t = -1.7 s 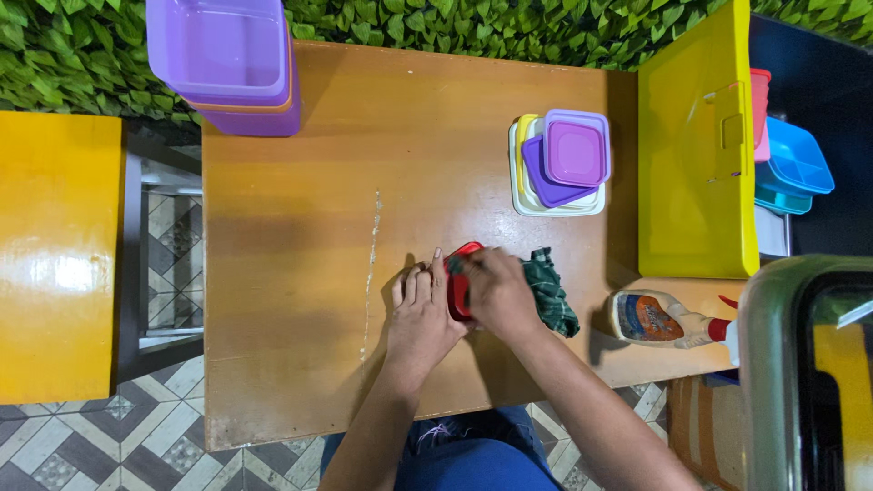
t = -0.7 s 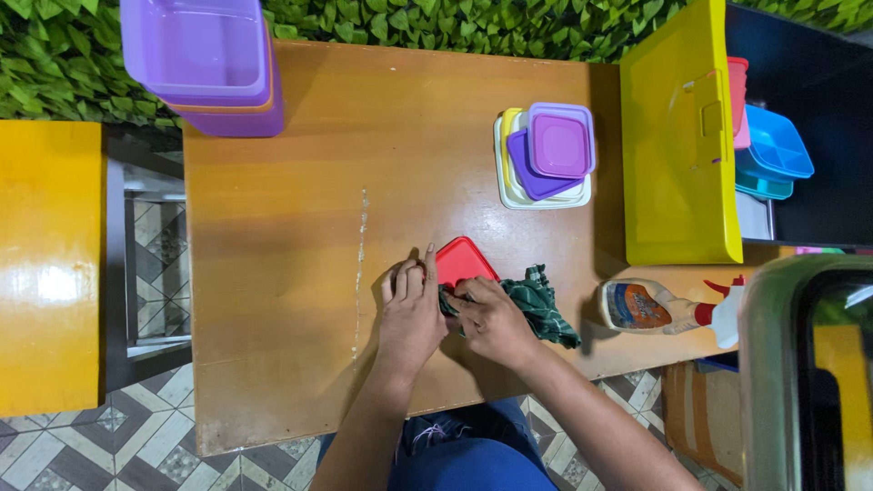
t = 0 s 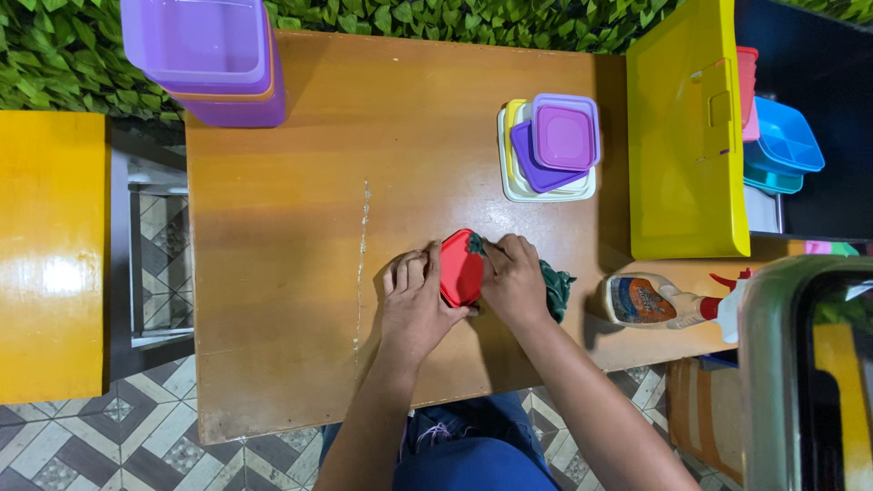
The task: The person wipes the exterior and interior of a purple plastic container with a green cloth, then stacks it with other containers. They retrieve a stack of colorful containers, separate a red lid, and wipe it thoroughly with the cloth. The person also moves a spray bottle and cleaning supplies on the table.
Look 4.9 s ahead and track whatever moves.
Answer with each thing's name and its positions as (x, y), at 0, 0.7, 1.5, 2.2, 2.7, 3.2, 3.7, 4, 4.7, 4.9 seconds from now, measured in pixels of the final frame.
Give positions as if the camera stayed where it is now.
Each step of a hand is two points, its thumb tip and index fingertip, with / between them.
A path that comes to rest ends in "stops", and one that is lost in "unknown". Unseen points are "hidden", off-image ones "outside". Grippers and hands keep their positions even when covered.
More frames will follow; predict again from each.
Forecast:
green checked cloth: (544, 284) (539, 312) (555, 300) (560, 293) stops
left hand: (474, 317)/(433, 241) (442, 297)/(435, 242) (473, 320)/(432, 244) (478, 315)/(445, 256) (456, 270)/(426, 273) (446, 277)/(412, 256) (443, 302)/(421, 267) stops
right hand: (490, 258)/(485, 243) (468, 314)/(453, 301) (500, 272)/(495, 258) (501, 308)/(492, 272) (485, 268)/(487, 242) (470, 293)/(486, 244) (470, 303)/(482, 256) stops

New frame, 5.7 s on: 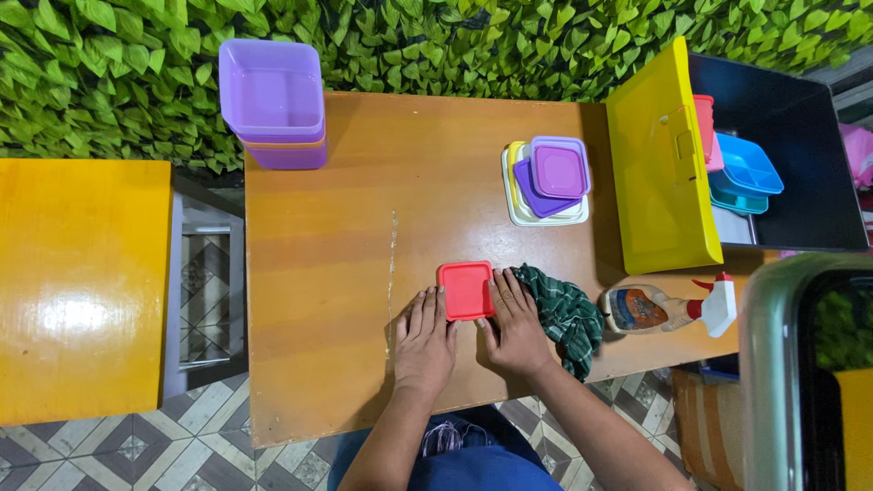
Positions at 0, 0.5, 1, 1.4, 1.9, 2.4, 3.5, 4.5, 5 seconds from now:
green checked cloth: (565, 316) (550, 303) (512, 315) (515, 307) (523, 313) (514, 318) (524, 312) stops
left hand: (457, 325)/(438, 290) (457, 334)/(437, 267) (453, 330)/(440, 264) (448, 332)/(440, 263) (458, 333)/(437, 262) (446, 325)/(442, 261) stops
right hand: (481, 319)/(491, 279) (534, 303)/(544, 279) (466, 328)/(459, 304) (462, 287)/(472, 264) (479, 297)/(490, 288) (450, 307)/(456, 289) (473, 284)/(485, 274) (476, 278)/(486, 273) (462, 316)/(463, 300)

